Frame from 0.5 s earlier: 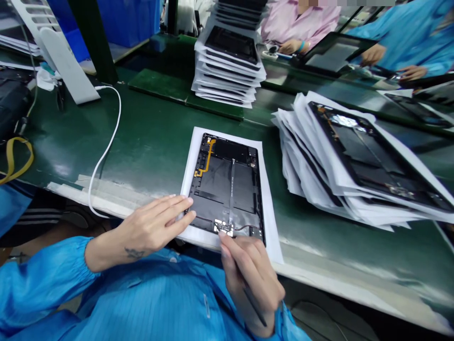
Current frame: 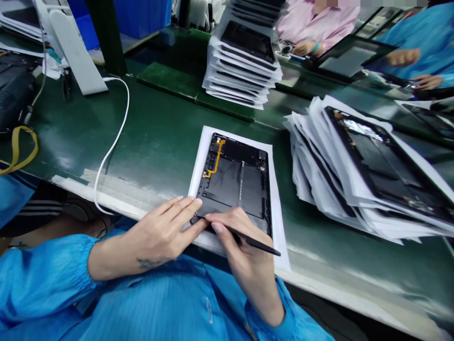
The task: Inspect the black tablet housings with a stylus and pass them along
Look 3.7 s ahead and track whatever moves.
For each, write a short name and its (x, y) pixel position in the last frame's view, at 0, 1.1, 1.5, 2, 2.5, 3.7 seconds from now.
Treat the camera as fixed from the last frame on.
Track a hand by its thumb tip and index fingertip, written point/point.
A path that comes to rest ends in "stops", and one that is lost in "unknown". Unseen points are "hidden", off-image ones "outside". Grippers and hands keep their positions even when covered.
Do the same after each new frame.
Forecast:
black stylus: (240, 236) (238, 239) (259, 248) (268, 275) (246, 295) (287, 280)
left hand: (189, 227)/(204, 216) (186, 222)/(195, 216) (186, 220)/(197, 217) (195, 225)/(206, 223) (209, 230)/(218, 227) (206, 180)/(194, 149)
right hand: (214, 219)/(205, 222) (215, 222)/(204, 225) (229, 229)/(219, 230) (239, 241)/(228, 237) (225, 249)/(218, 238) (250, 248)/(242, 245)

